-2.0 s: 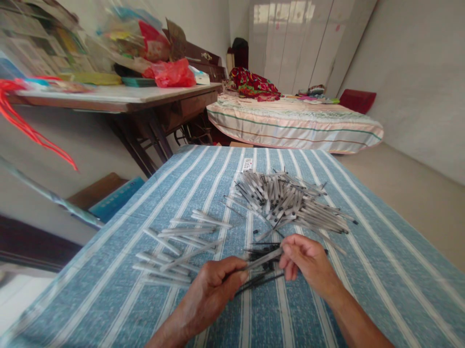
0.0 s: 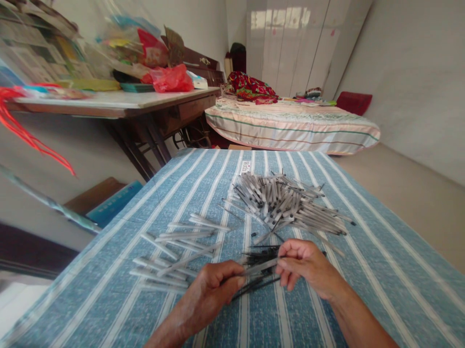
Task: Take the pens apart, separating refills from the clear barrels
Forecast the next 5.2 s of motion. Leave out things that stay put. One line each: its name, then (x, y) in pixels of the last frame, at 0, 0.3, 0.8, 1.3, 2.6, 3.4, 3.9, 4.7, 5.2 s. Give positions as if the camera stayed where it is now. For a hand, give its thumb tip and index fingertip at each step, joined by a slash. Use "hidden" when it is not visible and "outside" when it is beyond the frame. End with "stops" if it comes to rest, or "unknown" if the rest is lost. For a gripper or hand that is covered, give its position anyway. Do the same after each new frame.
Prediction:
clear pen barrel: (256, 269) (253, 272) (247, 274) (177, 252) hidden hidden hidden hidden hidden
black pen refill: hidden (261, 268) (266, 266) (279, 249) hidden hidden hidden hidden hidden
clear pen barrel: hidden hidden hidden hidden (251, 199) (246, 262) (245, 259) stops
left hand: (246, 280)/(245, 292) (245, 281)/(243, 295) (241, 283)/(239, 298) (175, 256)/(177, 250) (244, 205)/(248, 206) (238, 263)/(235, 267) (235, 258)/(233, 265) stops
right hand: (278, 263)/(280, 261) (281, 261)/(283, 263) (289, 254)/(292, 262) (296, 244)/(299, 253) (296, 237)/(298, 248) (281, 255)/(285, 275) (279, 250)/(278, 269) (275, 256)/(271, 264) (276, 250)/(274, 267)

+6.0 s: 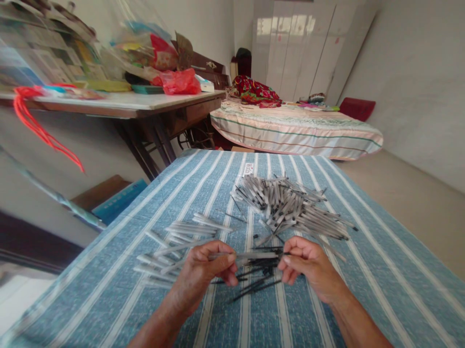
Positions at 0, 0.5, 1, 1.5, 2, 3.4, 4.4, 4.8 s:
clear pen barrel: (244, 255) (232, 253) (187, 241) hidden hidden hidden hidden hidden
black pen refill: (257, 255) (267, 252) (276, 256) (277, 250) (273, 248) (273, 248) hidden hidden
black pen refill: (235, 217) (235, 217) (235, 217) (235, 217) (239, 216) (269, 250) stops
left hand: (236, 256)/(234, 263) (226, 252)/(224, 257) (183, 241)/(174, 249) (171, 231)/(155, 229) (233, 215)/(240, 216) (240, 235)/(241, 233) (248, 208)/(252, 209) (250, 201)/(252, 201)
right hand: (282, 258)/(283, 254) (292, 252)/(294, 260) (296, 257)/(295, 261) (296, 250)/(296, 258) (295, 248)/(296, 255) (294, 249)/(294, 257) (290, 251)/(292, 260) (292, 248)/(292, 255)

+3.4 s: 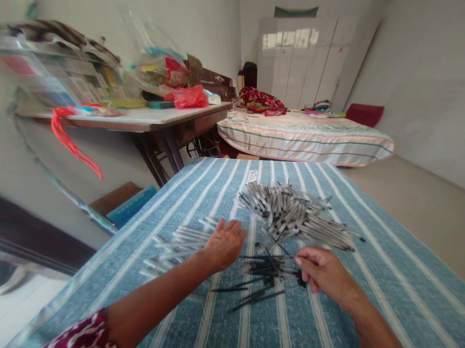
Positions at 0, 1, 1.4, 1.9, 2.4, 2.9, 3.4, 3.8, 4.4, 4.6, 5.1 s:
clear pen barrel: hidden (254, 207) (248, 206) (251, 251) (250, 257) stops
left hand: (242, 242)/(243, 240) (251, 214)/(255, 216) (251, 209)/(254, 208) (246, 248)/(243, 250) (243, 252)/(239, 256) stops
right hand: (296, 259)/(296, 267) (292, 261)/(293, 270) (293, 257)/(294, 265) (284, 255)/(283, 275) (280, 265)/(283, 278) (281, 261)/(281, 280) (280, 265)/(279, 276) (280, 265)/(278, 274) (279, 261)/(280, 276) (279, 260)/(280, 275) (280, 263)/(283, 270)

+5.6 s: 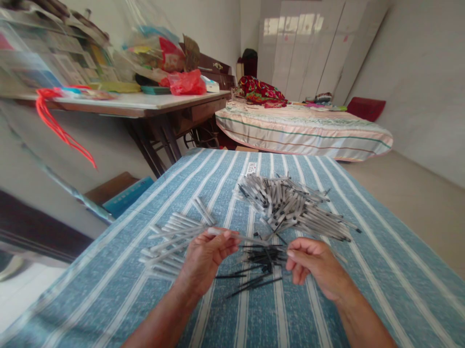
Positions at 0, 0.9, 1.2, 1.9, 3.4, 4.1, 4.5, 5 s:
clear pen barrel: (234, 237) (211, 213) hidden hidden hidden hidden hidden hidden
clear pen barrel: hidden hidden hidden hidden (260, 236) (255, 261) stops
left hand: (230, 233)/(228, 237) (215, 202)/(210, 196) (245, 201)/(245, 199) (248, 194)/(249, 197) (242, 235)/(242, 241) (242, 264)/(244, 272) stops
right hand: (288, 251)/(289, 259) (291, 251)/(297, 262) (289, 250)/(294, 260) (293, 245)/(295, 256) (293, 236)/(290, 250) (281, 248)/(287, 271) (283, 248)/(284, 264) (284, 247)/(284, 264)

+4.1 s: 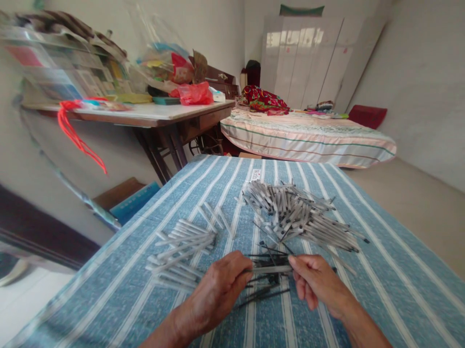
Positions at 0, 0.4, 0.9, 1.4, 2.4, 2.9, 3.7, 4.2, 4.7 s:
clear pen barrel: (263, 270) (264, 267) (264, 268) (264, 265) (259, 267) (252, 265) (219, 238) (194, 229) hidden
black pen refill: hidden hidden hidden hidden (267, 266) (274, 262) (272, 257) hidden hidden
small black pen cap: hidden hidden hidden (290, 258) (292, 302) (277, 289) stops
left hand: (250, 273)/(253, 281) (250, 270)/(251, 280) (249, 272)/(251, 281) (249, 271)/(250, 279) (245, 270)/(245, 278) (242, 268)/(242, 274) (209, 243)/(210, 243) (193, 228)/(192, 228) (251, 213)/(257, 215)
right hand: (289, 257)/(295, 281) (291, 257)/(292, 273) (293, 256)/(292, 274) (293, 257)/(289, 265) (289, 259)/(290, 271) (295, 260)/(299, 265) outside/(246, 310) (266, 276)/(259, 273) (259, 283)/(253, 276)

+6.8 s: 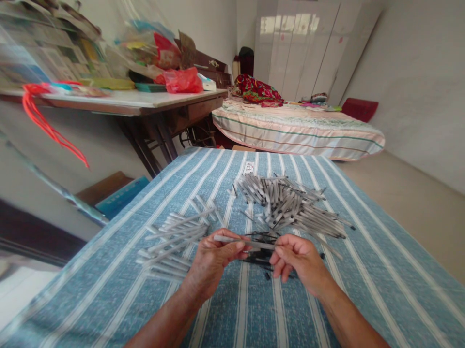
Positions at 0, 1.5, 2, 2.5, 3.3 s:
clear pen barrel: (245, 243) (246, 242) (227, 232) (198, 213) hidden
left hand: (245, 243)/(242, 243) (244, 242)/(241, 243) (226, 230)/(222, 230) (196, 208)/(183, 220) (270, 212)/(276, 210)
right hand: (276, 246)/(276, 256) (278, 247)/(278, 253) (285, 242)/(286, 250) (286, 247)/(287, 249) (289, 234)/(288, 242)

